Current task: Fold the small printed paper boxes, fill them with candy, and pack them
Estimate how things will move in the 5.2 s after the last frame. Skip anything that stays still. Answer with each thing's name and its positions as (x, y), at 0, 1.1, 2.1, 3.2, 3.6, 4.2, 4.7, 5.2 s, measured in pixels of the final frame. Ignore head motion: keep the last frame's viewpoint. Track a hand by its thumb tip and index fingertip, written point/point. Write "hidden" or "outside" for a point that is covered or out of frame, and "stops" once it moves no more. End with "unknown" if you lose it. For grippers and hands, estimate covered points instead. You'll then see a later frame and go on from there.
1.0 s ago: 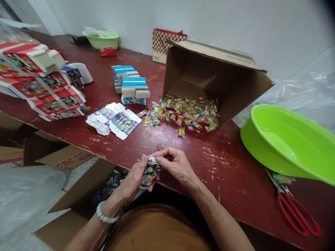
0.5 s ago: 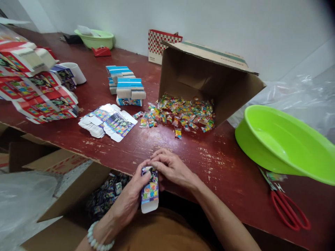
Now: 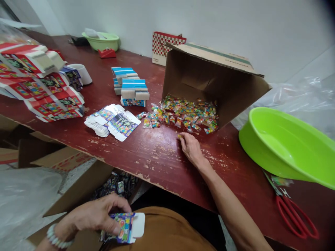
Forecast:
small purple printed paper box: (124, 227) (140, 184) hidden hidden hidden hidden hidden hidden
small purple printed paper box: (124, 124) (124, 124) (124, 124) (147, 174) (144, 173) (151, 166) (141, 165) (141, 172)
left hand: (124, 227)/(131, 211) (142, 162)/(149, 168) (114, 181)/(115, 169) (142, 181)/(155, 173) (157, 179)/(158, 176) (152, 166)/(144, 150) (145, 154)/(140, 144) (138, 150)/(155, 157)
right hand: (180, 139)/(177, 136) (148, 171)/(145, 171) (143, 175)/(141, 174) (155, 156)/(155, 147) (153, 165)/(152, 150) (159, 157)/(160, 151) (148, 151)/(150, 147) (148, 155)/(149, 156)

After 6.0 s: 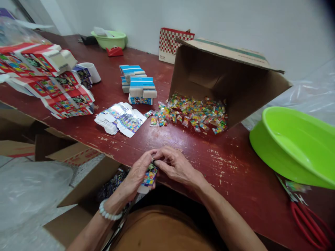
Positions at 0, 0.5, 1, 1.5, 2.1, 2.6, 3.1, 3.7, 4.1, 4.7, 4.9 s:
small purple printed paper box: (149, 175) (139, 190) (146, 178) (153, 166) (146, 178) (142, 178) hidden hidden hidden hidden hidden
small purple printed paper box: (131, 122) (131, 122) (131, 122) (131, 122) (131, 122) (131, 122) (131, 122) (139, 130) (152, 150) (151, 165) (149, 163)
handful of colorful wrapped candies: (158, 119) (160, 111) (173, 134) (183, 136) stops
left hand: (151, 155)/(157, 151) (143, 196)/(147, 182) unknown
right hand: (157, 158)/(154, 162) (147, 113)/(147, 109) (169, 128)/(169, 127) (161, 155)/(157, 156) (154, 162)/(147, 162) (148, 167)/(146, 167) (153, 166)/(150, 163) (155, 159)/(156, 153) (160, 143)/(162, 139) (154, 159)/(150, 149) (153, 161)/(150, 150)

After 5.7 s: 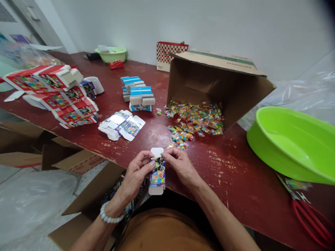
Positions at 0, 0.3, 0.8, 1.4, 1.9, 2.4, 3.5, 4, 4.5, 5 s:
small purple printed paper box: (158, 172) (153, 176) (154, 174) (152, 166) (141, 168) (152, 164) (162, 175) (160, 179) (158, 179) (157, 177)
left hand: (157, 162)/(154, 158) (157, 162)/(152, 153) (152, 156)/(162, 168) (153, 158)/(152, 152) (145, 170)/(143, 162) (155, 166)/(151, 159) (164, 158)/(166, 163) (161, 161)/(165, 164) (160, 159)/(166, 166) (156, 157)/(166, 156)
right hand: (162, 154)/(163, 157) (159, 157)/(160, 157) (159, 158)/(160, 158) (168, 155)/(165, 150) (185, 151)/(185, 144) (187, 149)/(188, 151) (169, 163)/(166, 164) (166, 162)/(165, 164) (168, 166)/(161, 167) (164, 166)/(164, 156)

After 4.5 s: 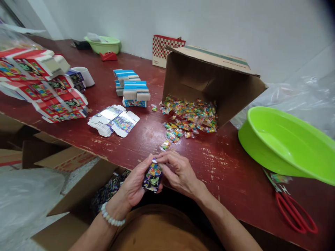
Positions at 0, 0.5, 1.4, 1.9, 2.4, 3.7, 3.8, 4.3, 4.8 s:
small purple printed paper box: (125, 123) (125, 123) (125, 123) (125, 123) (125, 123) (143, 180) (143, 174) (145, 169) (151, 170)
left hand: (154, 156)/(160, 163) (150, 154)/(161, 153) (155, 158)/(163, 157) (153, 157)/(159, 161) (115, 172)/(113, 161) (153, 182)/(156, 181) (155, 178)/(155, 180) (159, 165)/(155, 168) (152, 165)/(150, 156)
right hand: (162, 164)/(155, 164) (159, 163)/(159, 153) (159, 165)/(158, 165) (155, 167)/(152, 167) (155, 166)/(155, 157) (152, 159)/(149, 154) (151, 161)/(149, 149) (154, 157)/(153, 160) (157, 157)/(156, 156)

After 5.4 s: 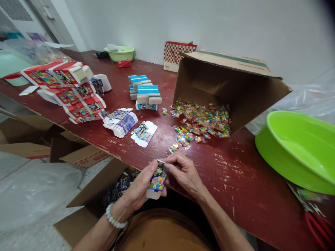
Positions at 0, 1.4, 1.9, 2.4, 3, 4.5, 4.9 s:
small purple printed paper box: (158, 180) (148, 209) (150, 179) (152, 179) (152, 183) hidden hidden
small purple printed paper box: (144, 132) (144, 132) (144, 132) (144, 132) (144, 132) hidden (158, 181)
orange wrapped candy: (174, 147) (176, 149) (165, 161) hidden hidden hidden hidden
left hand: (158, 160)/(167, 170) (144, 210)/(148, 196) (153, 184)/(157, 174) (155, 162)/(163, 169) (148, 157)/(165, 161) unknown
right hand: (165, 164)/(165, 166) (177, 152)/(175, 151) (169, 153)/(170, 153) (163, 164)/(161, 160) (158, 169)/(157, 172) (168, 155)/(172, 146) (159, 168)/(159, 152)

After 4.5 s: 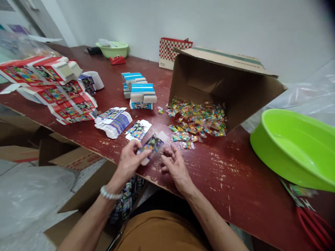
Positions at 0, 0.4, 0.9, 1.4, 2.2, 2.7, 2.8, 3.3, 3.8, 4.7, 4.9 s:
small purple printed paper box: hidden (152, 187) (152, 176) (155, 179) (155, 183) (155, 181) (155, 179) (156, 165) (159, 168) (157, 179) (157, 183)
orange-yellow wrapped candy: (187, 146) (187, 146) (187, 146) (187, 146) (187, 146) (187, 146) (187, 146) (188, 145) (174, 157) hidden hidden
right hand: (163, 156)/(168, 146) (154, 171)/(154, 153) (157, 168)/(156, 167) (162, 162)/(163, 163) (160, 166)/(159, 166) (162, 169)/(155, 171) (165, 166)/(155, 164) (186, 144)/(190, 144) (174, 157)/(175, 153) (170, 160)/(168, 153) (163, 168)/(162, 166)

